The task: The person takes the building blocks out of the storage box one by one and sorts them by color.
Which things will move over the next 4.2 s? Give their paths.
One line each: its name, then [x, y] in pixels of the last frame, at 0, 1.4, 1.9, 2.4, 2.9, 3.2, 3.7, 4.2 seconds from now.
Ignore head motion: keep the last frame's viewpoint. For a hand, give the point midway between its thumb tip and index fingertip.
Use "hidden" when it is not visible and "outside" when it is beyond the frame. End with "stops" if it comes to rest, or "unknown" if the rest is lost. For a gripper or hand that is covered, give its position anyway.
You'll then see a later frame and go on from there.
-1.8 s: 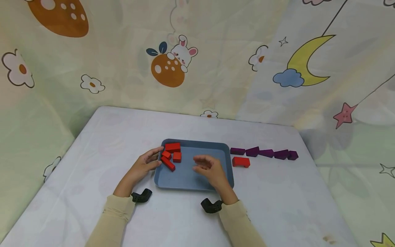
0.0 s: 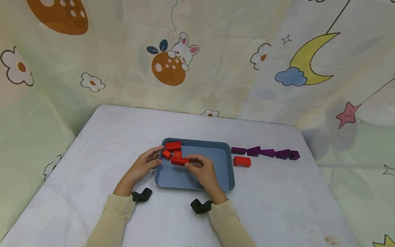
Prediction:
long thin red block: [180, 161] [262, 160] [260, 163] stops
right hand: [186, 162] [270, 160] [269, 163] [272, 161] [243, 153] [224, 151] [195, 150] [181, 156]

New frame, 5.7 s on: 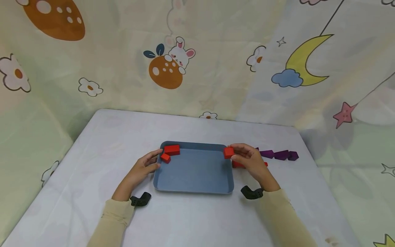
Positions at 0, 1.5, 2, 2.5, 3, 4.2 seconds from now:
red cube block: [229, 152] [273, 165] stops
right hand: [233, 151] [278, 164] [275, 156] [240, 149] [209, 147] [178, 150]

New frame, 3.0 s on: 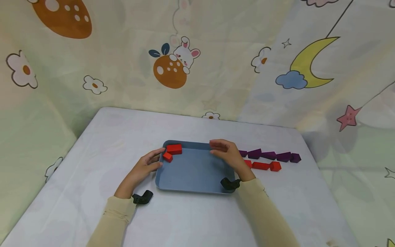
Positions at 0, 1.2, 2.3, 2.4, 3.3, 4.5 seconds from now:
large red rectangular block: [175, 149] [174, 148] [186, 143] [190, 143] [248, 149] [292, 166]
right hand: [212, 147] [181, 149] [192, 143] [196, 142] [256, 147] [301, 167]

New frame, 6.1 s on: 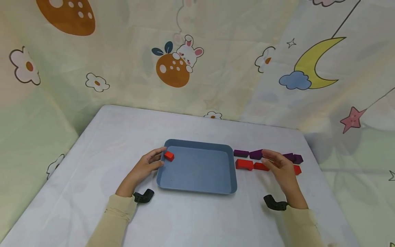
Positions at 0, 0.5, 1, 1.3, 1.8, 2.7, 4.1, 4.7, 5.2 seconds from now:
small red block: [169, 156] [169, 156] [169, 156] [169, 156] [169, 156] [171, 155] [249, 150] [289, 159] [305, 165]
right hand: [265, 155] [237, 150] [209, 147] [196, 148] [181, 150] [171, 156] [250, 151] [292, 159] [307, 165]

